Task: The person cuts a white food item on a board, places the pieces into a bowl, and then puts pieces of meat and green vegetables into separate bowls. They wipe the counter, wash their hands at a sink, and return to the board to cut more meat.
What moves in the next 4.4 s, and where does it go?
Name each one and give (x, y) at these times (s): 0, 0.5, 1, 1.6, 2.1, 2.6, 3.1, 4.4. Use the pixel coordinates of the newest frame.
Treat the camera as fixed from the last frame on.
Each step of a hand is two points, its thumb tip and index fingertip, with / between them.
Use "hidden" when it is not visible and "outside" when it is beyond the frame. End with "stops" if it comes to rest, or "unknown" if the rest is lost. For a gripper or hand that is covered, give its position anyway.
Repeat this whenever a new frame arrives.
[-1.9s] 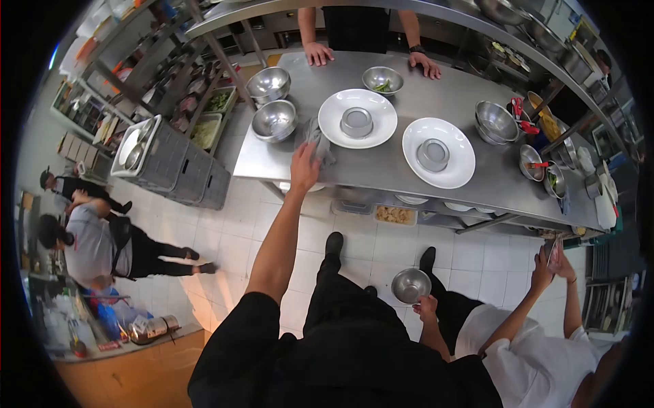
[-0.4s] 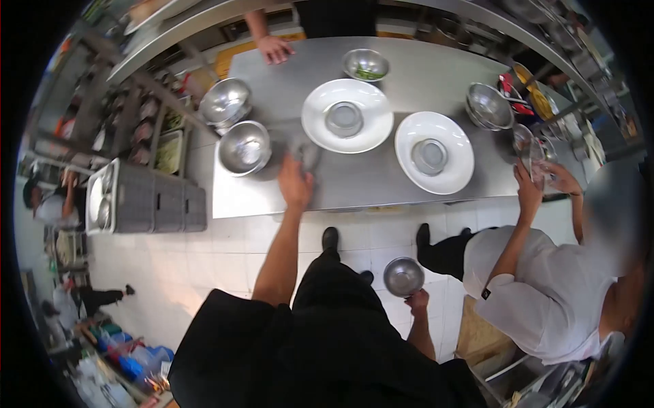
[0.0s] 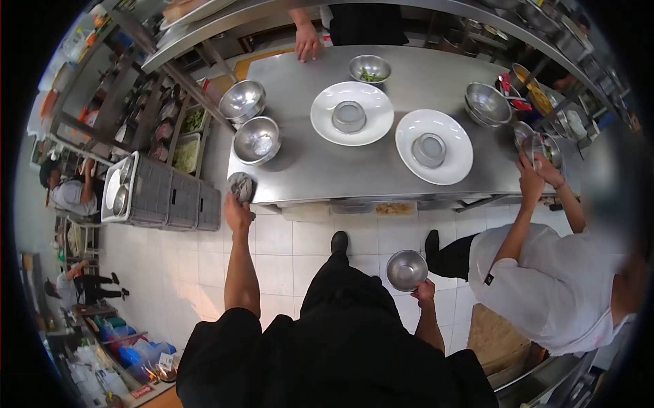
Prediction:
gray cloth: (241, 188) (371, 203) (309, 170) (302, 158) stops
small empty steel bowl: (407, 270) (411, 276) (413, 286) (415, 302) (414, 294) (411, 286) (458, 212) (504, 160)
left hand: (249, 205)/(242, 196) (355, 209)/(358, 196) (309, 192)/(305, 177) (304, 177)/(298, 166) stops
right hand: (416, 283)/(416, 280) (417, 290)/(417, 288) (419, 298)/(420, 296) (419, 312)/(419, 310) (419, 306)/(418, 305) (423, 294)/(421, 292) (462, 235)/(460, 233) (467, 292)/(461, 291)

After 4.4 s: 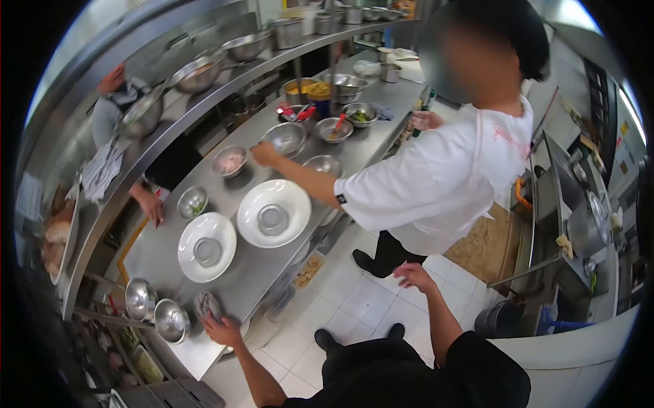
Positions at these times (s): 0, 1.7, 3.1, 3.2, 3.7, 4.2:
left hand: (221, 316)/(206, 312) (475, 203)/(473, 200) (584, 205)/(589, 209) stops
right hand: (399, 268)/(396, 272) (519, 193)/(519, 196) (569, 189)/(568, 191) (571, 187)/(570, 189) (588, 196)/(588, 198) (587, 206)/(587, 208)

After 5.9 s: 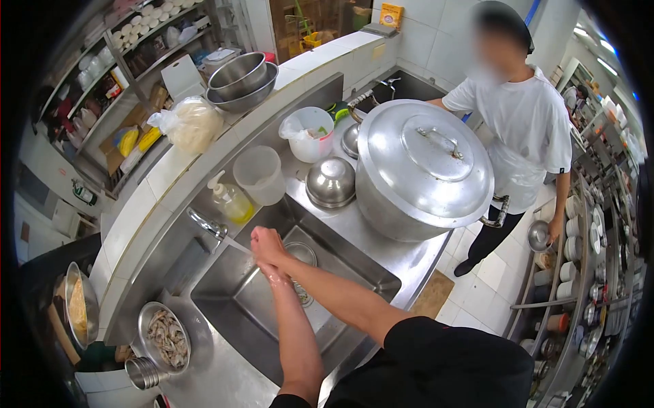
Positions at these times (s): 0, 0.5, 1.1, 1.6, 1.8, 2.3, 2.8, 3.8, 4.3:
left hand: (252, 244)/(259, 236) (250, 255)/(255, 240) (262, 251)/(260, 243) (262, 248)/(269, 251) (261, 244)/(267, 250) (255, 244)/(259, 249) (239, 256)/(240, 249) (219, 248)/(217, 251) (223, 243)/(217, 238)
right hand: (253, 240)/(253, 237) (246, 245)/(246, 243) (259, 238)/(260, 236) (269, 254)/(273, 255) (267, 251)/(271, 251) (262, 252)/(266, 252) (255, 252)/(253, 248) (215, 244)/(222, 245) (227, 245)/(231, 245)

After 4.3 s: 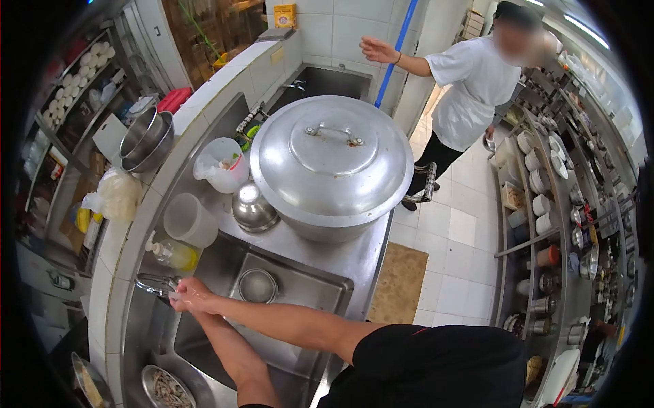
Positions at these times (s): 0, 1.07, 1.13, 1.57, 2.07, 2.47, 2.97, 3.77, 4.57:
left hand: (182, 294)/(175, 292) (293, 349)/(296, 350) (290, 349)/(293, 351) outside/(309, 385) (390, 349)/(393, 344) (429, 371)/(429, 368) (490, 336)/(490, 335) unknown
right hand: (178, 298)/(182, 297) (298, 334)/(296, 331) (288, 341)/(289, 337) outside (449, 383)/(446, 379) outside outside outside (509, 406)/(508, 405)

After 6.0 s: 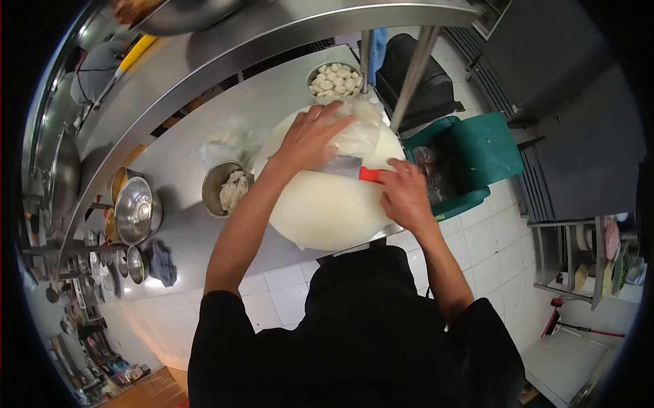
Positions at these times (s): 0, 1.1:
red-handled knife: (347, 169) (408, 208)
left hand: (332, 141)/(344, 123) (327, 135)/(325, 127)
right hand: (391, 190)/(387, 176) (410, 256)/(423, 242)

